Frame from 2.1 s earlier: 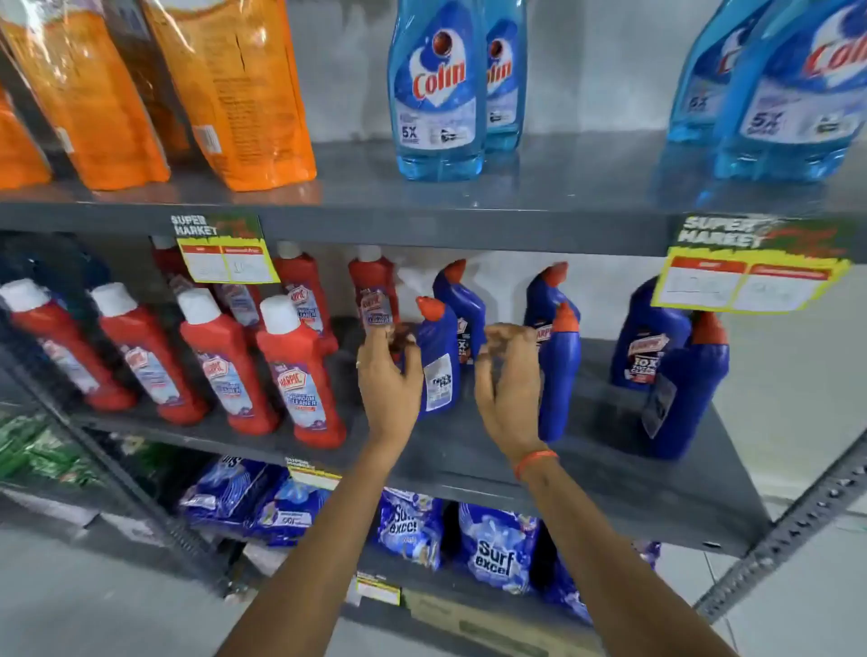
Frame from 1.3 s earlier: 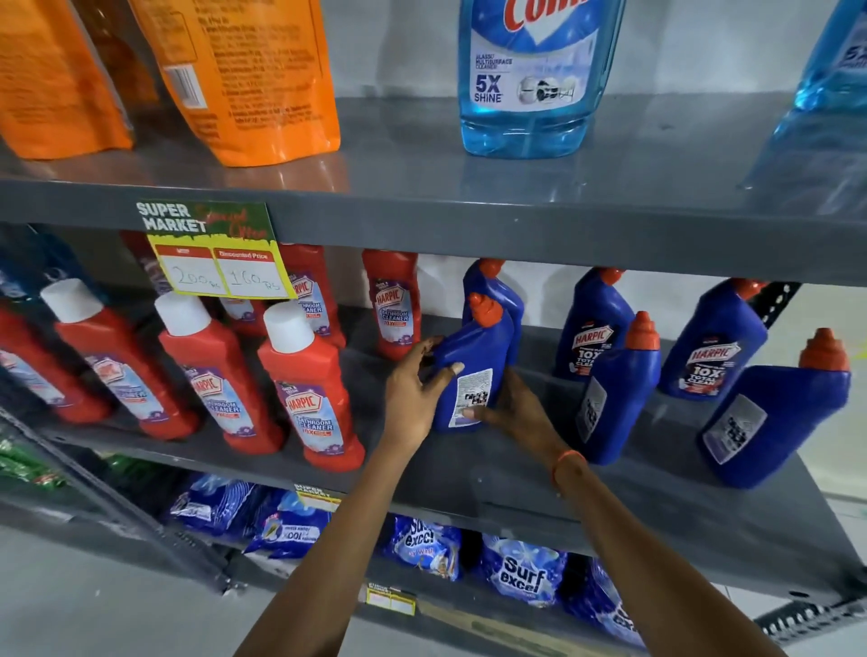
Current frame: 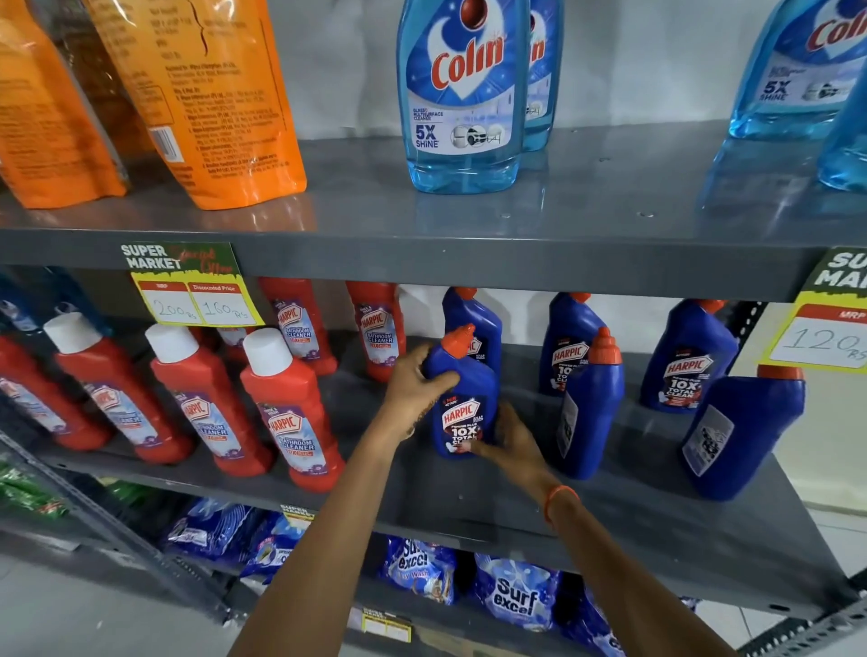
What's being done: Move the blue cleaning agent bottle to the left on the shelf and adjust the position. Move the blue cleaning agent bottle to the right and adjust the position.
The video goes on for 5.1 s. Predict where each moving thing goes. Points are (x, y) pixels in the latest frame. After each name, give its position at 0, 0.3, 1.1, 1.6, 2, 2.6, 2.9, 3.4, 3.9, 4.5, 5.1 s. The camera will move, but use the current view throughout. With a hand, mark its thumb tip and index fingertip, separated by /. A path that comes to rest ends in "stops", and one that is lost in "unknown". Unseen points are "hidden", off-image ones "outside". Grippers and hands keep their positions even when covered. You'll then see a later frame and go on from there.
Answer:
blue Harpic bottle with orange cap: (589, 406) (589, 406) (589, 406) (589, 400) (587, 395) (608, 391) (605, 407) stops
blue Harpic bottle with orange cap: (740, 429) (740, 429) (740, 429) (740, 429) (740, 429) (740, 429) (740, 429) (740, 429) (740, 429) (748, 430) (763, 439)
left hand: (455, 379)/(457, 353) (446, 377)/(447, 348) (505, 418)/(458, 353) (615, 412)/(587, 374) (622, 397)/(581, 376) (610, 373)/(615, 342) (605, 390)/(622, 349) (591, 398)/(582, 343) (708, 423)/(708, 375) (771, 429)/(762, 375) (802, 395)/(751, 385)
right hand: (465, 447)/(480, 407) (460, 442)/(477, 408) (514, 448)/(527, 431) (571, 462)/(596, 433) (573, 461)/(594, 429) (603, 441)/(617, 407) (595, 450)/(610, 409) (595, 455)/(615, 421) (731, 466)/(787, 445) (741, 466)/(759, 447) (717, 469)/(769, 430)

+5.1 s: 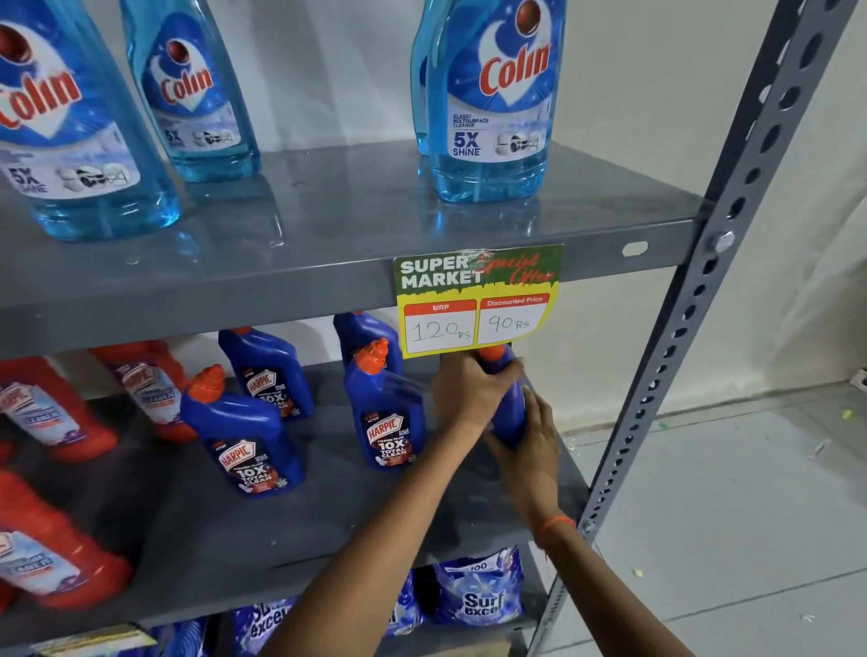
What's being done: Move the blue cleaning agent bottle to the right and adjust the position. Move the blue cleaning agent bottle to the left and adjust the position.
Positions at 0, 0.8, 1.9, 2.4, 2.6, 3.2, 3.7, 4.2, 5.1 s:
blue Harpic bottle with orange cap: (385, 410) (385, 410) (385, 410) (385, 410) (385, 410) (387, 407) (379, 427) (383, 462) (380, 472)
blue Harpic bottle with orange cap: (507, 400) (496, 398) (513, 436) stops
left hand: (519, 358)/(490, 358) (502, 399)/(484, 374) (516, 492)/(491, 462) (468, 501)/(446, 468) (389, 494)/(389, 479) (389, 460)/(375, 436) (377, 485)/(360, 462) (378, 523)/(366, 492) (261, 510)/(263, 495)
right hand: (486, 434)/(516, 389) (511, 424)/(507, 387) (534, 487)/(523, 454) (492, 516)/(496, 492) (429, 492)/(432, 484) (395, 444)/(413, 422) (389, 484)/(406, 458) (396, 523)/(413, 493) (263, 515)/(261, 506)

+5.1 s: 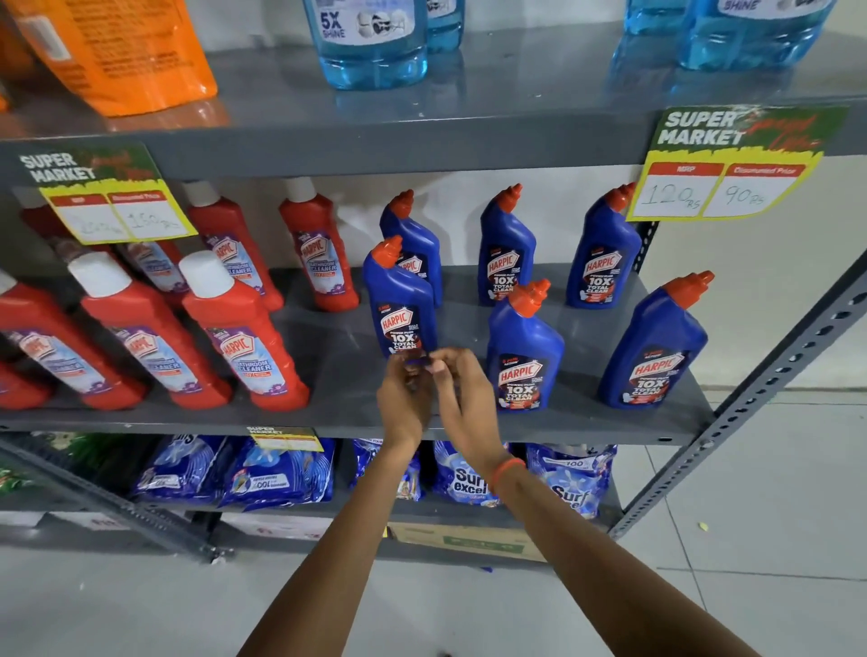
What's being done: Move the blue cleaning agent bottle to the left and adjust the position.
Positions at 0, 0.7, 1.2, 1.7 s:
blue Harpic bottle with orange cap: (401, 305) (395, 337) (394, 347) (392, 351)
left hand: (416, 367)/(417, 355) (398, 384)/(387, 358) (393, 397)/(384, 372) (401, 411)/(381, 391)
right hand: (434, 362)/(428, 357) (412, 394)/(430, 363) (407, 404)/(426, 374) (413, 415)/(435, 384)

